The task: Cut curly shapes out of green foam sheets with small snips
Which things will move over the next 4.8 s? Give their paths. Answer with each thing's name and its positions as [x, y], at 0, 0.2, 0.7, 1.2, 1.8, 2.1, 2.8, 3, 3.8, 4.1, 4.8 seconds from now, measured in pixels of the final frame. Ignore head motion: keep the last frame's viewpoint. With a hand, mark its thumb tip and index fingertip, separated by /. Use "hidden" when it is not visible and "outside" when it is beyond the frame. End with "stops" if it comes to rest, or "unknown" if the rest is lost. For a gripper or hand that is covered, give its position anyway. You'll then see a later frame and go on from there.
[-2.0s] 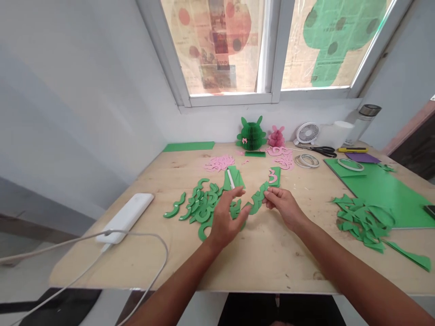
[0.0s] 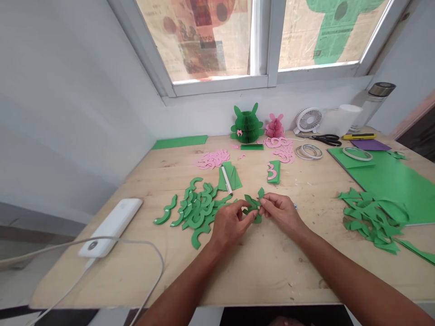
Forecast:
green curly foam piece: [258, 204] [258, 204] [257, 205] [257, 205] [258, 204] [258, 204] [259, 203] [260, 202] [263, 215] [263, 215] [267, 216]
green curly foam piece: [251, 204] [250, 204] [251, 204] [250, 206] [252, 208] [253, 208] [251, 204] [249, 203] [249, 215] [254, 216] [247, 209]
left hand: [255, 212]/[251, 211] [252, 211]/[250, 208] [254, 211]/[252, 207] [253, 214]/[251, 205] [254, 221]/[252, 191] [253, 220]/[249, 186] [245, 218]/[250, 190] [243, 217]/[249, 191] [251, 219]/[255, 200] [248, 218]/[257, 204] [237, 213]/[249, 201]
right hand: [259, 200]/[262, 212] [258, 202]/[262, 214] [258, 203]/[261, 215] [258, 203]/[262, 215] [259, 202]/[262, 213] [260, 202]/[263, 214] [262, 198]/[265, 210] [263, 196]/[266, 209] [268, 210]/[273, 218] [268, 207]/[273, 216] [270, 206]/[278, 216]

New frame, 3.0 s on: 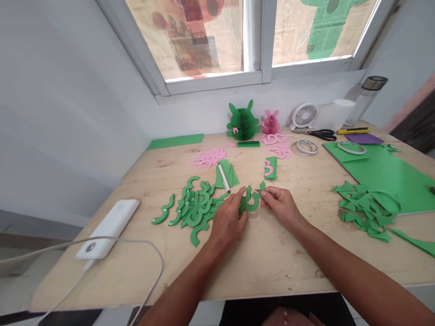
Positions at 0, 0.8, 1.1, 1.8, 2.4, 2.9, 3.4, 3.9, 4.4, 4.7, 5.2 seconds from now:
green curly foam piece: [256, 198] [260, 210] [261, 211] [264, 211] [263, 220] stops
green curly foam piece: [246, 199] [247, 211] [251, 212] [244, 205] [236, 214] [231, 221] hidden hidden hidden hidden hidden
left hand: [241, 213]/[246, 188] [248, 214]/[252, 196] [246, 214]/[254, 200] [234, 210]/[247, 198] [256, 221]/[257, 201] [229, 204]/[232, 191] [252, 215]/[257, 202] [258, 225]/[265, 216] stops
right hand: [260, 192]/[263, 204] [265, 205]/[270, 213] [265, 203]/[270, 211] [266, 202]/[275, 211] [265, 198]/[267, 203] [264, 199]/[264, 204] [264, 200]/[265, 205] [266, 199]/[265, 205] [264, 203]/[258, 204] [264, 205]/[260, 206] [266, 208]/[261, 206]

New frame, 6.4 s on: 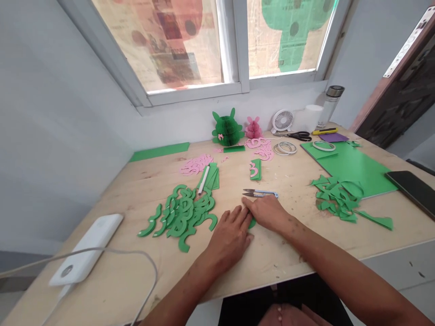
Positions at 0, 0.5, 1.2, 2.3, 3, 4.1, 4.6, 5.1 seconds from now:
left hand: [250, 235]/[253, 215] [255, 249]/[256, 224] [257, 261]/[258, 236] [249, 251]/[253, 226] [249, 249]/[251, 228] [245, 186]/[248, 180] [237, 183]/[239, 176] [236, 182]/[238, 176]
right hand: [253, 210]/[247, 205] [253, 211]/[247, 205] [253, 210]/[248, 206] [251, 211]/[245, 207] [253, 210]/[250, 210] [255, 194]/[246, 190] [277, 159]/[271, 156] [306, 149]/[303, 146]

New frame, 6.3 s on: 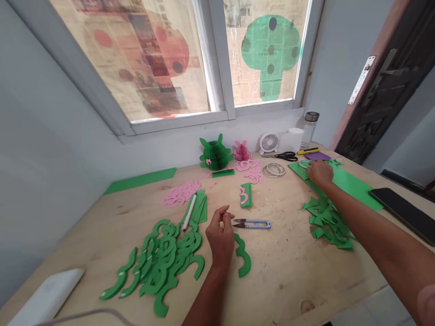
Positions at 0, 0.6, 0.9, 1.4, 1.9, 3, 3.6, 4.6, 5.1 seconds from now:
white tape roll: [307, 164] [309, 158] [292, 158] [276, 166] [271, 168] [266, 172] stops
thin white tape roll: [274, 170] [274, 170] [274, 170] [274, 170] [274, 170] [268, 167] [258, 176] [236, 211] [239, 218]
left hand: [227, 215]/[228, 207] [226, 214]/[229, 207] [227, 216]/[230, 208] [229, 216]/[234, 208] [231, 215]/[236, 208] [232, 215]/[237, 208] [227, 213]/[231, 206] [224, 209]/[230, 220] [223, 212]/[223, 208]
right hand: [308, 169]/[308, 166] [307, 163]/[308, 163] [293, 162]/[294, 162] [278, 172]/[279, 172] [276, 172]/[275, 170] [271, 173]/[272, 176] [257, 175]/[261, 180] [240, 225]/[238, 227] [245, 216]/[244, 218]

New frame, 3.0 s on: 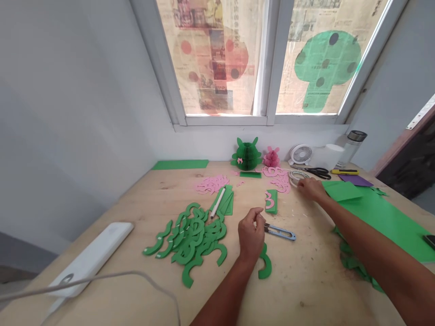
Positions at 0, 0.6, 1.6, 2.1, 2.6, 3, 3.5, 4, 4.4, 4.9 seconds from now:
thin white tape roll: [296, 179] [288, 186] [264, 214] [267, 221] [270, 231] [268, 231] [269, 227] [274, 231] [273, 236] [274, 235]
left hand: [259, 216]/[264, 211] [256, 213]/[259, 207] [259, 208]/[261, 220] [256, 210]/[255, 207] [271, 218]/[272, 217] [260, 209]/[260, 211] [268, 215]/[268, 209] [277, 223]/[272, 214] [275, 223]/[273, 213] [273, 224]/[275, 213]
right hand: [299, 185]/[299, 189] [291, 184]/[292, 189] [269, 228]/[266, 229] [277, 219]/[274, 222] [279, 219]/[277, 226] [279, 220]/[278, 225] [280, 215]/[277, 219] [277, 220]/[273, 220] stops

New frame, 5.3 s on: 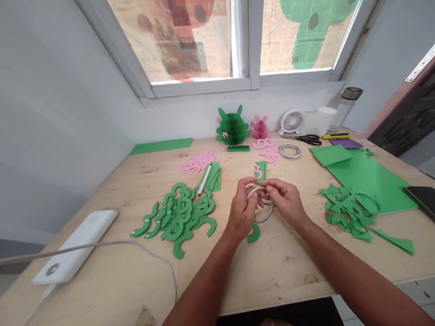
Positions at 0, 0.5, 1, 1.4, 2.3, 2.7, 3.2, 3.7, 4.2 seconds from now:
thin white tape roll: [260, 204] [258, 206] [258, 206] [256, 205] [257, 206] [255, 204] [255, 204] [249, 198] [244, 196]
left hand: [257, 193]/[258, 182] [257, 195]/[257, 181] [255, 193]/[254, 181] [253, 192]/[251, 180] [255, 195]/[256, 179] [252, 190]/[249, 178] [253, 193]/[253, 179] [241, 184]/[237, 176] [235, 184]/[231, 175]
right hand: [265, 188]/[259, 188] [264, 190]/[256, 194] [268, 186]/[264, 192] [265, 189]/[260, 190] [267, 188]/[264, 194] [267, 189]/[262, 192] [266, 189]/[264, 194] [266, 194]/[268, 200] outside

